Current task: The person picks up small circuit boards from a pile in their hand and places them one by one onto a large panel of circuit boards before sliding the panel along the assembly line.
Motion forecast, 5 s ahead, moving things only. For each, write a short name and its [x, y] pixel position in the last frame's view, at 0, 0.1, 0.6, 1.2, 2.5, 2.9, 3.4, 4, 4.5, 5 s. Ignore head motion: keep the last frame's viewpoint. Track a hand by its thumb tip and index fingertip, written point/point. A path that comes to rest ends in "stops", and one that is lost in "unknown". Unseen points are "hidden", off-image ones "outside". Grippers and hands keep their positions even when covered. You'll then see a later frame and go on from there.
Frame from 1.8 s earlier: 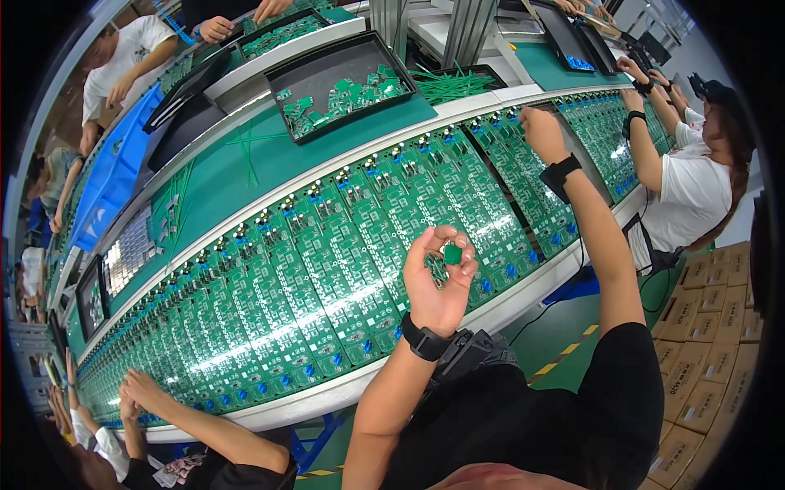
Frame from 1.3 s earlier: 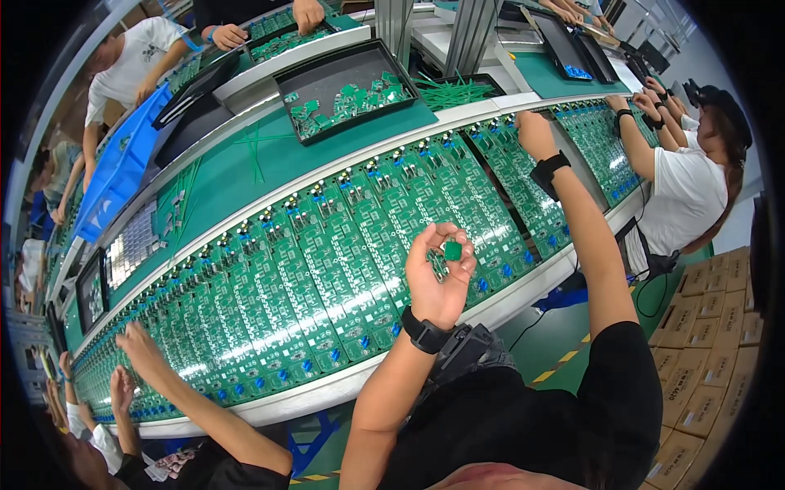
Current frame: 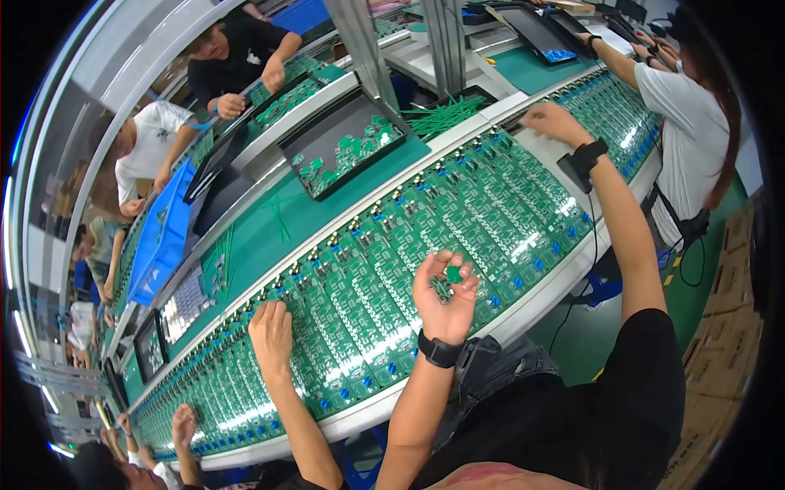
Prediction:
large green circuit board panel: [607, 122] [607, 122] [605, 131] [600, 143] [599, 145] [594, 150] [586, 161] [579, 159] [580, 158] [572, 159]
left hand: [434, 256]/[448, 256] [435, 256]/[447, 258] [435, 261]/[445, 267] [410, 320]/[421, 337] [385, 354]/[401, 370] [388, 363]/[403, 380] [380, 381]/[395, 397] [388, 390]/[402, 406] stops
right hand: [527, 125]/[532, 122] [569, 116]/[583, 113] [611, 122]/[634, 127] [624, 117]/[643, 128] [621, 122]/[643, 122] [620, 125]/[639, 119] [611, 129]/[632, 128] [605, 133]/[627, 132] [600, 134]/[623, 134] [592, 133]/[606, 124]

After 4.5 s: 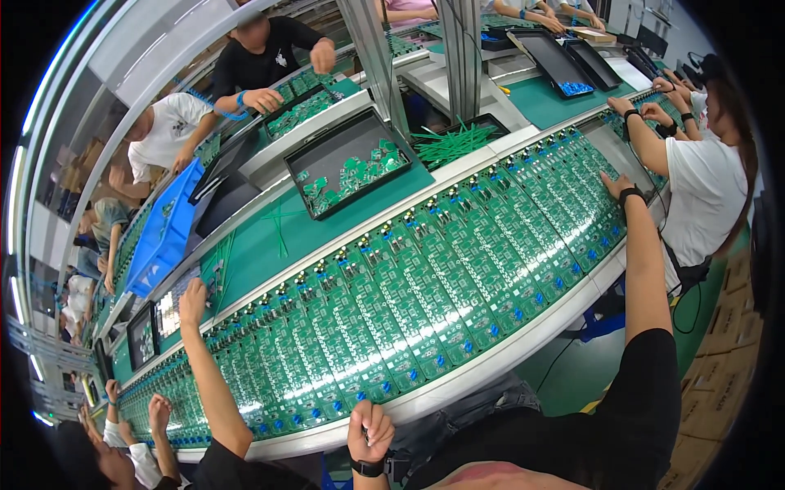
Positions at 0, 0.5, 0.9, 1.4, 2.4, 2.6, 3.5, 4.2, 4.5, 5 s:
pile of small green circuit boards: hidden hidden [393, 322] [405, 315] [417, 313] [418, 312] [416, 312] [420, 311] [422, 306] [428, 304]
small green circuit board: hidden hidden hidden [416, 296] [421, 293] [422, 292] [424, 293] [425, 277] [427, 276] [427, 268]
left hand: [351, 407]/[363, 425] [349, 407]/[359, 424] [382, 299]/[386, 275] [393, 291]/[400, 262] [394, 295]/[403, 295] [394, 294]/[404, 279] [395, 293]/[407, 274] [403, 286]/[408, 275] [406, 280]/[418, 280] [409, 277]/[424, 275]
right hand: [597, 174]/[622, 174] [589, 172]/[605, 163] [438, 257]/[429, 239] [430, 304]/[415, 287] [432, 302]/[425, 284] [433, 302]/[425, 283] [436, 302]/[426, 285] [435, 286]/[426, 265] [434, 283]/[428, 263] [437, 274]/[426, 258]

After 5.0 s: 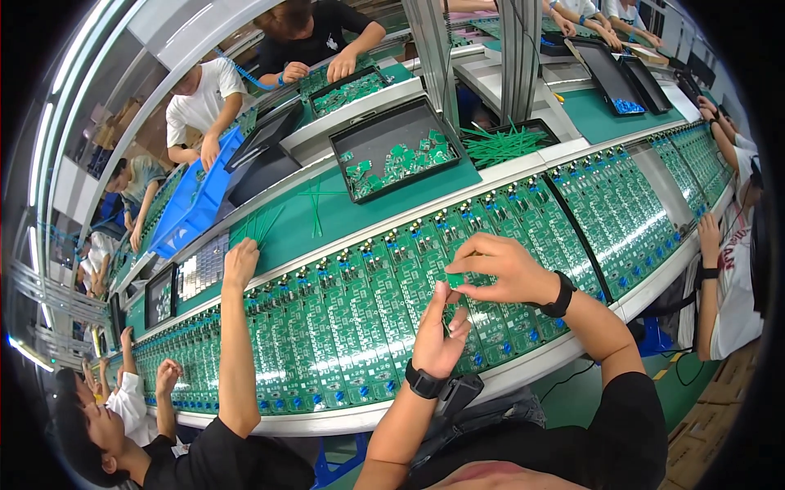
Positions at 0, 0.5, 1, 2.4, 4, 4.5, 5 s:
pile of small green circuit boards: [450, 317] [451, 316] [453, 315] [463, 315] [468, 313] stops
small green circuit board: [455, 281] [452, 277] [451, 276] [571, 172] stops
left hand: [436, 286]/[452, 286] [443, 284]/[450, 285] [445, 286]/[452, 285] [464, 288]/[470, 282] [468, 287]/[473, 283] stops
right hand: [465, 289]/[456, 271] [466, 282]/[459, 266] [463, 283]/[458, 267] [574, 179]/[572, 170] [573, 178]/[568, 173] stops

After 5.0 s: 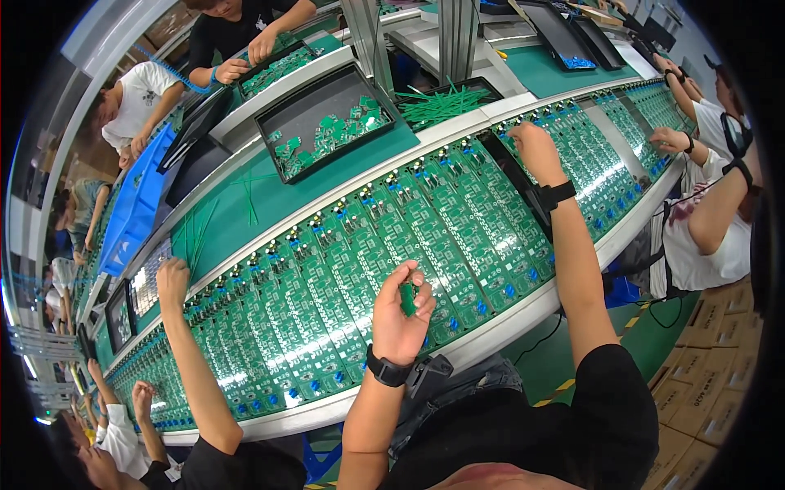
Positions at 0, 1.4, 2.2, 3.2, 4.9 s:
pile of small green circuit boards: [408, 298] [412, 295] [421, 292] [425, 285] [427, 280]
small green circuit board: [512, 138] [494, 144] hidden hidden hidden
small green circuit board: hidden hidden [426, 281] [508, 132] [499, 141]
right hand: [520, 140]/[510, 134] [499, 147]/[493, 135] [430, 293]/[415, 282] [512, 135]/[503, 127] [504, 139]/[499, 134]

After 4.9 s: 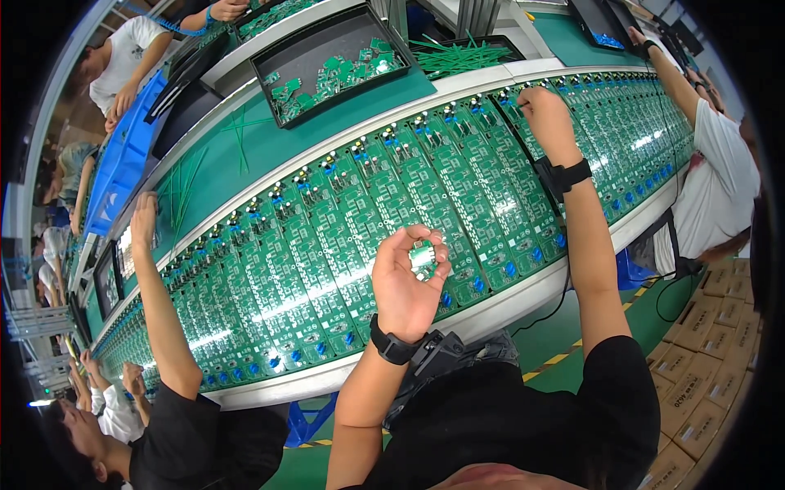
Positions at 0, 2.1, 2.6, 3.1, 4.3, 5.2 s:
pile of small green circuit boards: [423, 260] [458, 235] [466, 233] [474, 231] stops
handful of small green circuit boards: [342, 73] [342, 73] [342, 73] [342, 73] [314, 75] [313, 75]
left hand: [402, 230]/[421, 236] [442, 205]/[462, 205] unknown
right hand: [527, 106]/[523, 100] [372, 28]/[399, 17] [359, 52]/[387, 29] [324, 63]/[356, 36] [311, 77]/[321, 58] [316, 73]/[332, 57]

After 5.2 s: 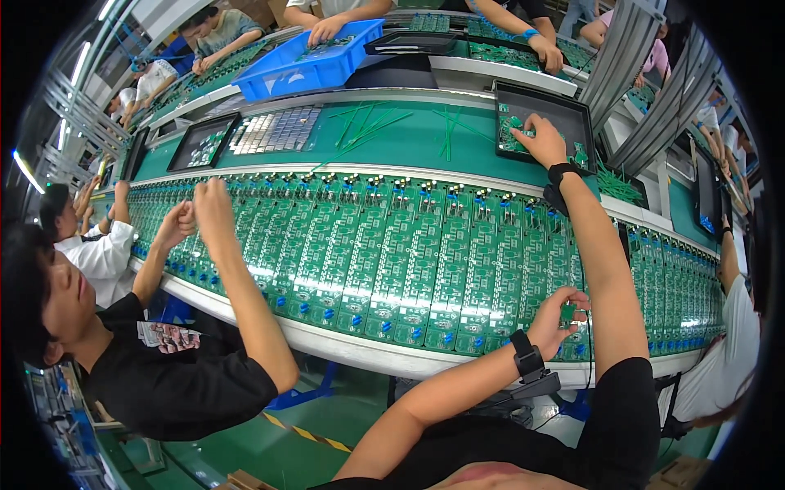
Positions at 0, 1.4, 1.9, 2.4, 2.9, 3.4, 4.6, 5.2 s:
pile of small green circuit boards: [568, 315] [547, 290] [546, 279] [565, 291] hidden hidden [565, 360] [574, 344]
handful of small green circuit boards: [525, 135] [554, 129] [604, 222] [574, 291] hidden hidden [568, 356] [576, 343]
left hand: [573, 287]/[581, 298] [545, 262]/[553, 265] [541, 252]/[555, 251] [551, 265]/[574, 263] [572, 262]/[598, 260] [592, 291]/[618, 294] [564, 337]/[583, 329] [569, 329]/[586, 324]
right hand: [514, 131]/[529, 128] [552, 106]/[559, 117] [575, 210]/[590, 214] [555, 283]/[565, 274] [567, 291]/[571, 283] [578, 316]/[584, 306] [583, 372]/[585, 360] [565, 368]/[567, 362]

